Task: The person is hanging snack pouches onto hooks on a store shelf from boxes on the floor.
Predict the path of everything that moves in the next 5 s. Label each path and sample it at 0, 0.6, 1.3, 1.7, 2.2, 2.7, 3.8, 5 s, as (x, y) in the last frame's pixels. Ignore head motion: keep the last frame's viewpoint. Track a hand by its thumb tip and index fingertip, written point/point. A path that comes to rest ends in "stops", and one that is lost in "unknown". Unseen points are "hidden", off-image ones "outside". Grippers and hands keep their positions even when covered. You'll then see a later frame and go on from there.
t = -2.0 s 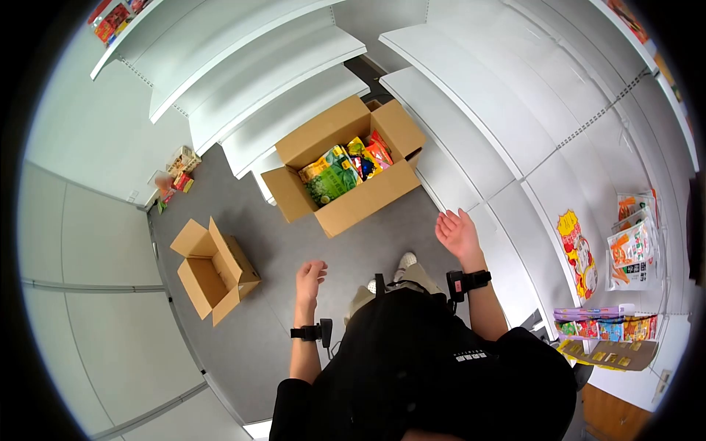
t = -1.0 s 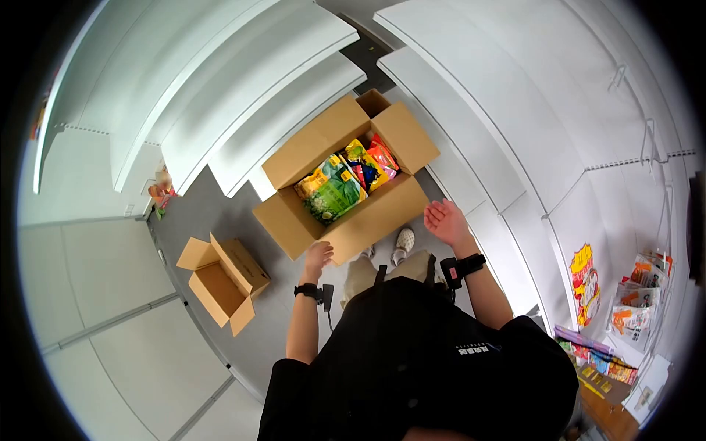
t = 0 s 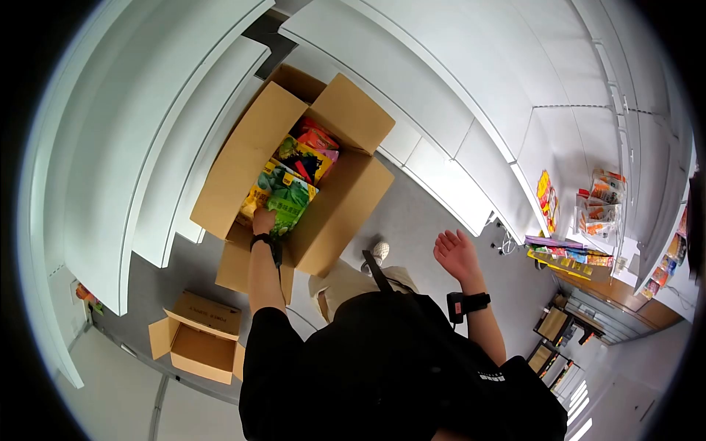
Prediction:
green pea snack pouch: (287, 203) (301, 212) (463, 270) (503, 294) (567, 228) (592, 193) (592, 135) (594, 134)
left hand: (273, 211)/(269, 221) (298, 227)/(294, 226) (455, 285)/(454, 282) (498, 299)/(498, 296) (523, 230)/(522, 226) (521, 192)/(518, 189) (526, 190)/(522, 183) (350, 296)/(349, 287)
right hand: (459, 231)/(447, 233) (468, 256)/(460, 257) (498, 309)/(490, 303) (516, 316)/(514, 302) (576, 250)/(575, 240) (599, 213)/(599, 205) (601, 154)/(598, 148) (449, 192)/(436, 193)

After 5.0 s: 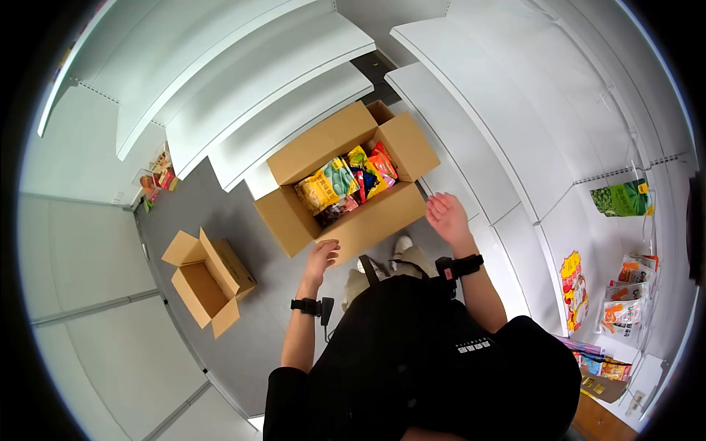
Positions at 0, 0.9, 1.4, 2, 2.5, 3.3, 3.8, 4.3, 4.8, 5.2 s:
yellow broad bean snack pouch: (327, 185) (332, 185) (338, 197) (349, 177) (400, 235) (544, 302) (596, 251) (606, 234) (617, 215) (621, 205)
left hand: (333, 244)/(338, 242) (319, 188)/(315, 190) (320, 187)/(317, 190) (320, 182)/(324, 188) (361, 212)/(366, 217) (516, 307)/(517, 301) (574, 251)/(572, 249) (588, 236)/(586, 235) (566, 216)/(567, 204) (548, 228)/(545, 215)
right hand: (447, 196)/(437, 196) (417, 172)/(409, 178) (436, 200)/(428, 204) (399, 223)/(391, 220) (410, 256)/(408, 244) (553, 331)/(553, 320) (607, 276)/(606, 268) (616, 256)/(613, 250) (627, 228)/(624, 224) (628, 220)/(624, 216)

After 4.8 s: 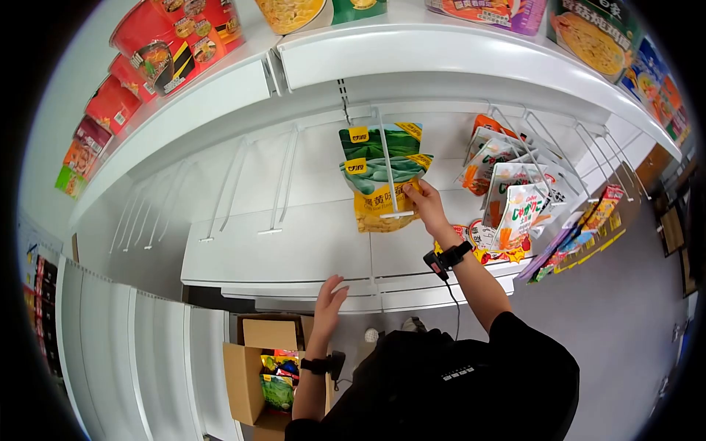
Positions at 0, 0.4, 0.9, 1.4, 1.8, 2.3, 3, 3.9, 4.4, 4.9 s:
yellow broad bean snack pouch: (385, 193) (382, 173) (387, 163) stops
green pea snack pouch: (278, 391) (278, 391) (278, 391) (278, 391) (278, 391) (278, 391) (278, 390) (273, 424) outside (357, 422)
left hand: (342, 292)/(337, 276) (340, 322)/(335, 309) (310, 384)/(303, 372) outside outside outside outside outside outside/(276, 434) (347, 419)/(348, 414)
right hand: (405, 185)/(402, 183) (402, 169)/(399, 169) (399, 257)/(399, 257) (307, 365)/(308, 367) (283, 370)/(285, 374) (270, 371)/(274, 370) (263, 376)/(271, 377) (276, 423)/(279, 419) outside (373, 405)/(371, 398)

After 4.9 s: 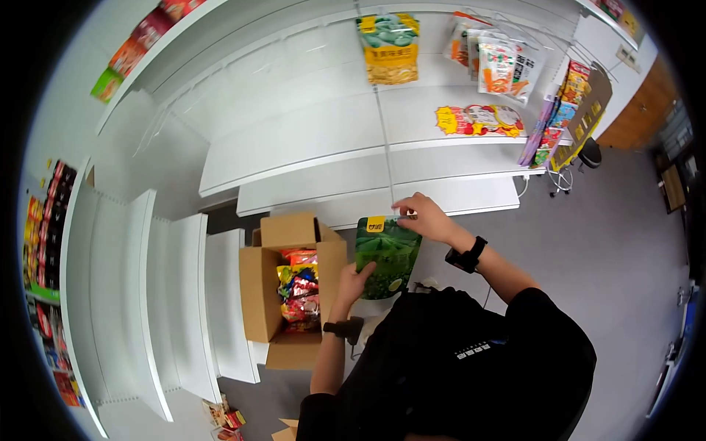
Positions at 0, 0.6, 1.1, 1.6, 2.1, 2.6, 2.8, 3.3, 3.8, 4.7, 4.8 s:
green pea snack pouch: (386, 257) (410, 190) (400, 97) (397, 73) (396, 69) stops
left hand: (374, 265)/(374, 262) (394, 195)/(391, 196) (387, 105)/(386, 111) (386, 81)/(387, 88) (385, 75)/(387, 83) (380, 62)/(382, 68) (371, 88)/(371, 91) (341, 231)/(346, 232) (313, 315)/(319, 311) (274, 376)/(280, 370) (272, 374)/(277, 368)
right hand: (402, 221)/(399, 214) (427, 157)/(428, 154) (416, 60)/(418, 60) (409, 38)/(409, 34) (417, 43)/(420, 26) (438, 102)/(443, 95) (436, 112)/(439, 105) (451, 152)/(448, 148) (403, 203)/(399, 205) (291, 303)/(297, 303) (290, 300)/(298, 300)

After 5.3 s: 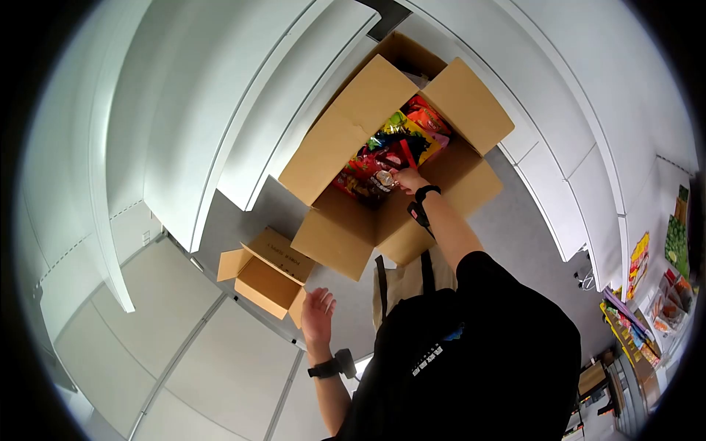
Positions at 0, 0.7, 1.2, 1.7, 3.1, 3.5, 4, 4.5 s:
brown and pink candy pouch: (384, 179) (383, 181) (418, 228) (492, 336) (668, 258) (688, 224) (685, 224) (684, 218)
left hand: (306, 296)/(319, 291) (323, 298)/(336, 292) (351, 305)/(361, 297) (441, 325)/(418, 299) (655, 284)/(657, 271) (682, 244)/(684, 228) (682, 239)/(684, 222) (684, 236)/(684, 220)
right hand: (392, 177)/(394, 178) (388, 177)/(392, 182) (441, 228)/(437, 222) (518, 340)/(511, 333) (674, 302)/(678, 286) unknown

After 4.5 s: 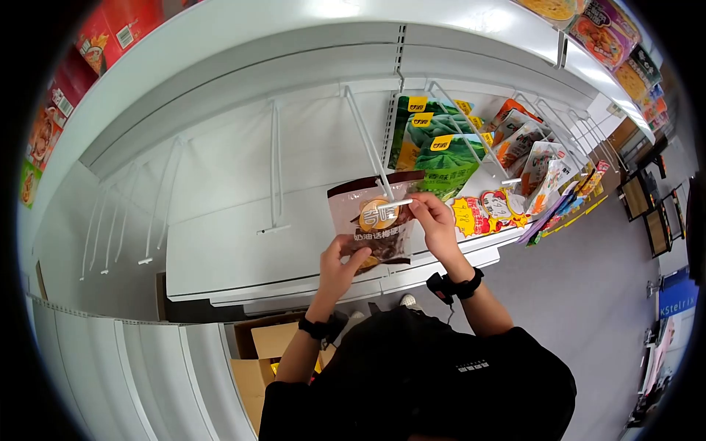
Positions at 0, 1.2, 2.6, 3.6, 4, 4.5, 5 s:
brown and pink candy pouch: (375, 219) (350, 141) stops
red candy pouch: hidden hidden (301, 436) (295, 394) (296, 396) (293, 408) outside
left hand: (366, 250)/(358, 240) (333, 180)/(314, 172) outside outside outside outside outside
right hand: (414, 203)/(407, 201) (460, 254)/(452, 254) (341, 414)/(339, 415) (296, 379)/(300, 378) (299, 386)/(303, 384) (296, 397)/(300, 395) (305, 430)/(305, 427)

